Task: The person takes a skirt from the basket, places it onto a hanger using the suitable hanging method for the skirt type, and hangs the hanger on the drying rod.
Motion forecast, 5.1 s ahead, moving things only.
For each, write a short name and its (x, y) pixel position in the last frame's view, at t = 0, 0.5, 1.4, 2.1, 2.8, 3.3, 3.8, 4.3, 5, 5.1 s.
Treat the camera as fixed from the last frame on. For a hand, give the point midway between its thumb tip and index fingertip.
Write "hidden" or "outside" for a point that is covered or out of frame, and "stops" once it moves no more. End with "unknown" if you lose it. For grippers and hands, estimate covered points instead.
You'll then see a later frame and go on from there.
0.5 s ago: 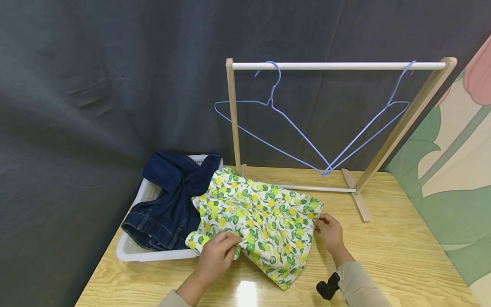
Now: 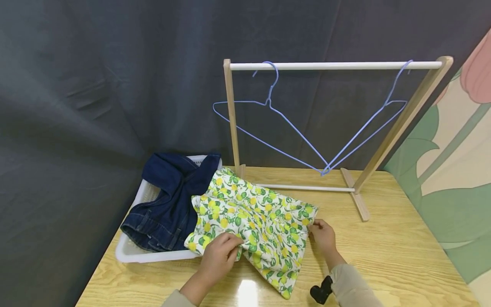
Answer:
lemon-print skirt: (252, 225) (250, 226) (247, 230) (249, 225) (250, 225) (257, 225) (263, 227) (266, 228) stops
left hand: (246, 243) (238, 247) (218, 253) (220, 254) (226, 251) (239, 251) (244, 257) (242, 262) (241, 269) (242, 272)
right hand: (315, 223) (307, 238) (287, 268) (293, 260) (299, 258) (312, 255) (318, 253) (317, 254) (324, 251) (325, 251)

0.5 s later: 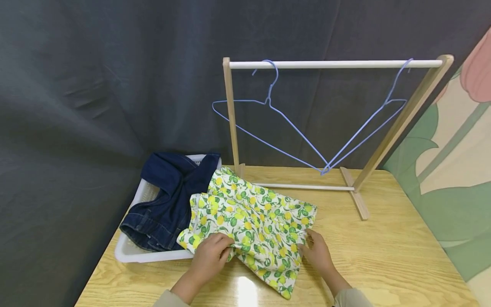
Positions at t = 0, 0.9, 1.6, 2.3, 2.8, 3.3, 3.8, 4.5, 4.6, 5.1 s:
lemon-print skirt: (249, 226) (247, 229) (249, 225) (249, 224) (257, 224) (263, 226) (266, 228) (266, 230) stops
left hand: (238, 246) (218, 253) (219, 254) (226, 250) (238, 251) (244, 257) (241, 261) (241, 268) stops
right hand: (306, 238) (286, 267) (293, 259) (298, 257) (312, 254) (318, 252) (317, 253) (323, 250) stops

